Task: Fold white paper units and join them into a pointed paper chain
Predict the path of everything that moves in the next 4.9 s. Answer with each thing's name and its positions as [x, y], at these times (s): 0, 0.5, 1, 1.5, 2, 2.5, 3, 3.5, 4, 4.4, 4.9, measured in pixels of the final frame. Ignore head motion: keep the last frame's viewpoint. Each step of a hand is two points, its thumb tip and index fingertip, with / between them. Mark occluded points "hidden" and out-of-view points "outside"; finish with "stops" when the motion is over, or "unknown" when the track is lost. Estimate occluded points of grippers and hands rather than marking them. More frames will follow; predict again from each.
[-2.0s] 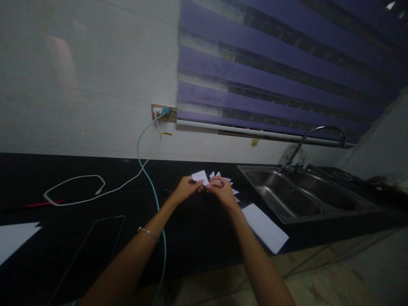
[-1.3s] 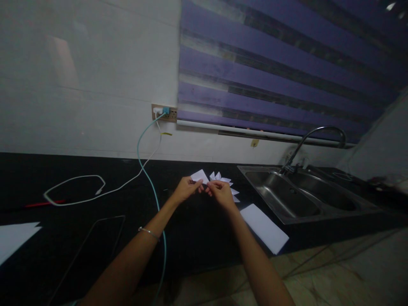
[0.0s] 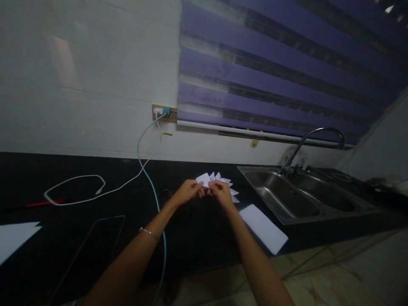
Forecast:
left hand: [205, 183]/[204, 194] [204, 183]/[204, 189] [204, 183]/[199, 188] [203, 181]/[199, 183] [203, 182]/[198, 172] [206, 185]/[202, 191] [205, 186]/[203, 189] [205, 187]/[204, 188] [205, 187]/[205, 187] [205, 186]/[207, 185] [206, 186]/[208, 184]
right hand: [209, 182]/[208, 191] [203, 188]/[204, 177] [206, 185]/[204, 178] [207, 185]/[203, 190] [210, 183]/[211, 188] [211, 181]/[210, 189] [210, 184]/[209, 174] [210, 185]/[209, 175] [210, 186]/[211, 180] [212, 184]/[210, 178] [211, 184]/[209, 178]

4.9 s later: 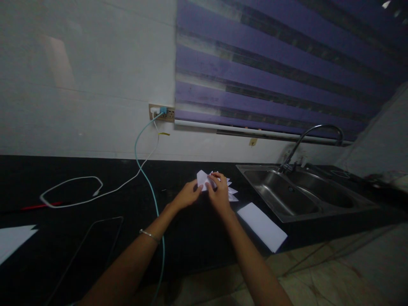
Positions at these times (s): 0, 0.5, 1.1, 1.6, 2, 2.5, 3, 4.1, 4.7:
small folded white paper: [203, 178] [201, 175] [204, 175] [204, 176] [202, 181] [203, 183] [203, 189] stops
left hand: [204, 186]/[207, 183] [202, 181]/[203, 180] [202, 181]/[202, 184] [200, 178]/[196, 168] [198, 177]/[199, 171] [199, 180]/[198, 176] [202, 185]/[202, 181] [202, 187]/[206, 180] [202, 185]/[202, 183]
right hand: [209, 183]/[207, 177] [209, 184]/[207, 172] [210, 181]/[214, 172] [209, 181]/[213, 174] [212, 180]/[210, 173] [211, 182]/[209, 177] [209, 183]/[208, 183] [210, 182]/[209, 176] [210, 183]/[208, 177]

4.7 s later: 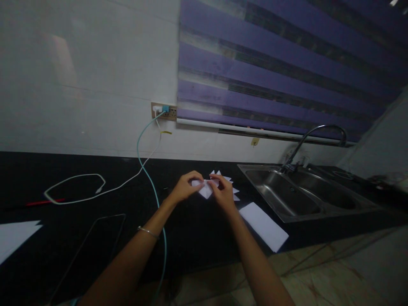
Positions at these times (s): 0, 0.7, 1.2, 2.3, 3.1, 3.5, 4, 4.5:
left hand: [204, 184]/[204, 182] [204, 186]/[202, 185] [203, 187]/[202, 185] [200, 183]/[200, 181] [202, 183]/[201, 183] [202, 184]/[197, 172] [205, 184]/[204, 187] [205, 187]/[203, 190]
right hand: [211, 182]/[210, 176] [209, 185]/[209, 180] [208, 187]/[207, 185] [214, 182]/[211, 179] [212, 181]/[212, 181] [213, 182]/[218, 173] [210, 185]/[216, 176] [206, 186]/[206, 187]

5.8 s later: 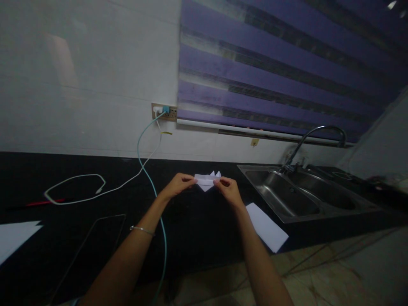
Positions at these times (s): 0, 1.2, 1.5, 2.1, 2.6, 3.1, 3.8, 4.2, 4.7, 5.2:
left hand: [197, 181]/[197, 186] [201, 180]/[201, 179] [202, 181]/[199, 173] [201, 179]/[200, 175] [201, 180]/[203, 178] [201, 179]/[199, 170] [201, 179]/[200, 171] [208, 183]/[207, 185] [205, 184]/[206, 189] [205, 183]/[205, 190]
right hand: [216, 181]/[215, 184] [213, 181]/[211, 181] [213, 181]/[213, 181] [214, 182]/[212, 182] [215, 181]/[213, 182] [214, 180]/[215, 174] [214, 180]/[217, 178] [213, 181]/[216, 179] [213, 182]/[215, 180] [208, 184]/[208, 182]

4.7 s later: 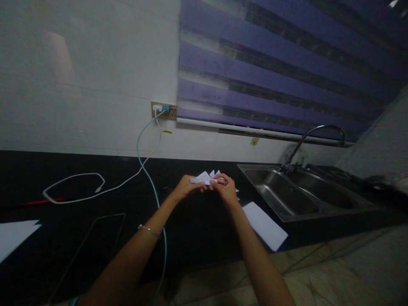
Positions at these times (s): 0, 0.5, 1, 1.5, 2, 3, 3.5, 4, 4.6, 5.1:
small folded white paper: [204, 178] [206, 178] [206, 178] [207, 177] [201, 183] stops
left hand: [205, 183]/[205, 188] [205, 183]/[205, 189] [202, 181]/[208, 190] [200, 177]/[209, 188] [201, 176]/[208, 183] [201, 186]/[209, 183] [205, 182]/[206, 188] [205, 182]/[204, 190] [205, 182]/[205, 189] [204, 185]/[205, 191]
right hand: [213, 181]/[215, 179] [208, 183]/[208, 181] [213, 182]/[211, 185] [214, 180]/[212, 185] [211, 183]/[211, 180] [210, 185]/[208, 181] [210, 186]/[207, 179] [210, 186]/[208, 178] [210, 185]/[207, 183] [210, 185]/[207, 182]

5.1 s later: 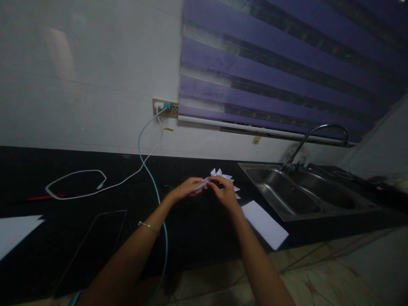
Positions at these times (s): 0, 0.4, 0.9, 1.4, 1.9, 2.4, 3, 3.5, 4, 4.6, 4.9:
small folded white paper: [203, 184] [201, 186] [201, 185] [201, 185] [202, 182] [200, 187] [200, 194] [198, 200] [197, 181] [203, 183] [206, 183]
left hand: [205, 183]/[206, 189] [206, 183]/[205, 189] [205, 183]/[204, 189] [208, 190]/[207, 192] [207, 185]/[202, 196] [206, 187]/[208, 189] [207, 184]/[207, 184] [209, 187]/[208, 194] [196, 168]/[194, 176] [204, 179]/[207, 173] [209, 184]/[214, 183]
right hand: [211, 184]/[208, 181] [210, 183]/[207, 184] [207, 189]/[204, 186] [211, 185]/[207, 187] [210, 183]/[212, 173] [211, 185]/[208, 183] [208, 185]/[212, 179] [207, 190]/[213, 182] [203, 192]/[207, 179] [211, 182]/[210, 180] [211, 182]/[209, 177]

